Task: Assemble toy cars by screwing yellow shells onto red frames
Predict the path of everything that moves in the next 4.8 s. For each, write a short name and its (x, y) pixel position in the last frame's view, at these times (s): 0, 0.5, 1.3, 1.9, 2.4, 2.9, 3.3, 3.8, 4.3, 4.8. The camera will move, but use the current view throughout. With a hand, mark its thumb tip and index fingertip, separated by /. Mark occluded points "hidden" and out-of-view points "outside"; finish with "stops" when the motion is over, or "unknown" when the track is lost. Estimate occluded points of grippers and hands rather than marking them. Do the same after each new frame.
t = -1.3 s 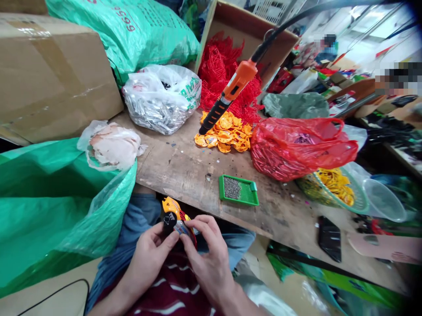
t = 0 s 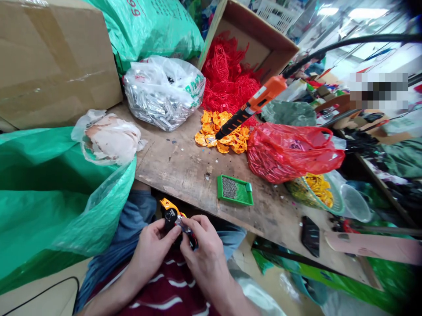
toy car with yellow shell: (177, 222) (179, 221) (179, 220) (178, 222) (179, 224) (181, 227) (179, 229) (181, 230) (183, 232) (184, 227)
left hand: (182, 225)/(183, 226) (185, 226)/(187, 222) (184, 224)/(187, 221) (184, 226)/(186, 222) (185, 228)/(187, 227) (185, 232)/(188, 231) (183, 232)/(185, 231) (184, 237)/(189, 232) (185, 240)/(189, 236) (185, 236)/(186, 236)
right hand: (189, 234)/(180, 221) (192, 235)/(184, 220) (189, 230)/(180, 217) (189, 233)/(180, 224) (189, 235)/(186, 230) (188, 238)/(190, 219) (183, 239)/(181, 219) (183, 233)/(184, 224) (185, 232)/(184, 226) (188, 226)/(188, 220)

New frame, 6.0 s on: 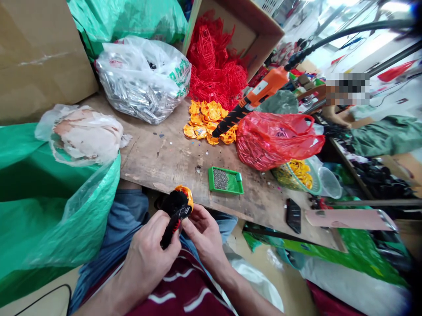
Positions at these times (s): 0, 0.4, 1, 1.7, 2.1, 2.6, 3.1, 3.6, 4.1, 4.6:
toy car with yellow shell: (177, 213) (176, 215) (176, 224) (175, 224) (176, 227) (191, 224) (202, 219) stops
orange electric screwdriver: (252, 99) (252, 99) (252, 99) (252, 99) (252, 100) (295, 138) (297, 160) (301, 167) (299, 168) (298, 169)
left hand: (173, 227)/(175, 232) (175, 228)/(174, 230) (179, 223)/(179, 220) (177, 218)/(178, 219) (176, 220)/(177, 219) (196, 220)/(195, 218) (208, 218)/(205, 216) stops
right hand: (183, 220)/(185, 207) (180, 224)/(183, 208) (181, 224)/(182, 210) (240, 162)/(251, 146) (238, 103)/(241, 101) (280, 129)/(272, 126) (277, 151)/(273, 156) (283, 156)/(279, 162) (282, 159)/(277, 164) (282, 160)/(277, 165)

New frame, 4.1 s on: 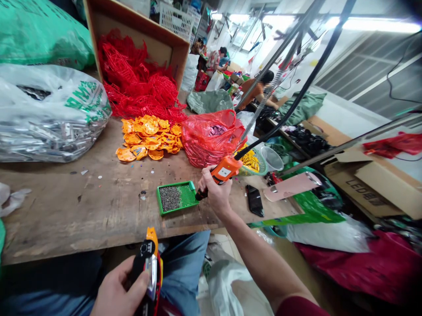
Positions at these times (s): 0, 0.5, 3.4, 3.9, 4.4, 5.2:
orange electric screwdriver: (220, 176) (219, 176) hidden hidden (188, 290) (227, 183)
left hand: (151, 267)/(152, 262) (151, 269)/(153, 264) (150, 276)/(146, 294) (152, 274)/(144, 295) (153, 270)/(151, 284) (158, 265)/(156, 276)

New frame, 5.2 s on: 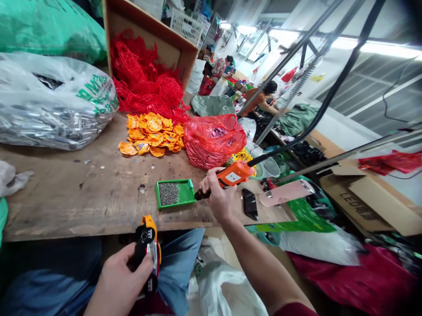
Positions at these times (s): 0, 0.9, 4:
orange electric screwdriver: (225, 179) (221, 179) (200, 263)
right hand: (210, 171)/(214, 174) (208, 172)/(210, 175) (163, 254)/(168, 261)

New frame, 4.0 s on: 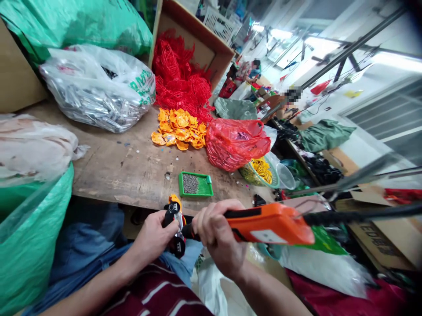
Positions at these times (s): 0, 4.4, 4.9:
orange electric screwdriver: (247, 226) (151, 65) (151, 65)
red toy car frame: hidden (168, 266) (167, 242)
right hand: (217, 215)/(217, 223) (158, 248)/(151, 249) unknown

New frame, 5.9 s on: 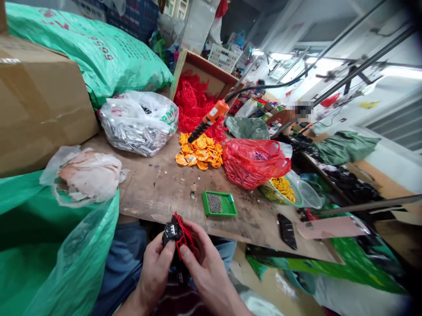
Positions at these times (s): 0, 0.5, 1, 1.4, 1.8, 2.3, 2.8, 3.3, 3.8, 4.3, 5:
black toy car chassis: (173, 248) (174, 247) (175, 253) (177, 255) (182, 260) (177, 256) (179, 256) (181, 261) (183, 274) (184, 277) (189, 268)
red toy car frame: (186, 239) (183, 240) (184, 249) (186, 251) (191, 258) (186, 253) (191, 253) (194, 260) (197, 273) (197, 277) (200, 270)
left hand: (175, 238)/(182, 234) (174, 242)/(182, 242) (172, 251)/(184, 249) (173, 249)/(188, 243) (176, 247)/(191, 239) (172, 241)/(185, 236) (188, 260)/(190, 249) (190, 260)/(190, 253) (186, 265)/(188, 253) (186, 267)/(190, 253) (188, 255)/(189, 236)
right hand: (183, 246)/(185, 222) (179, 249)/(181, 224) (185, 256)/(184, 227) (186, 259)/(185, 233) (187, 259)/(184, 242) (184, 257)/(186, 235) (191, 255)/(186, 232) (191, 262)/(191, 234) (198, 254)/(195, 225) (198, 252)/(192, 236) (204, 249)/(196, 236)

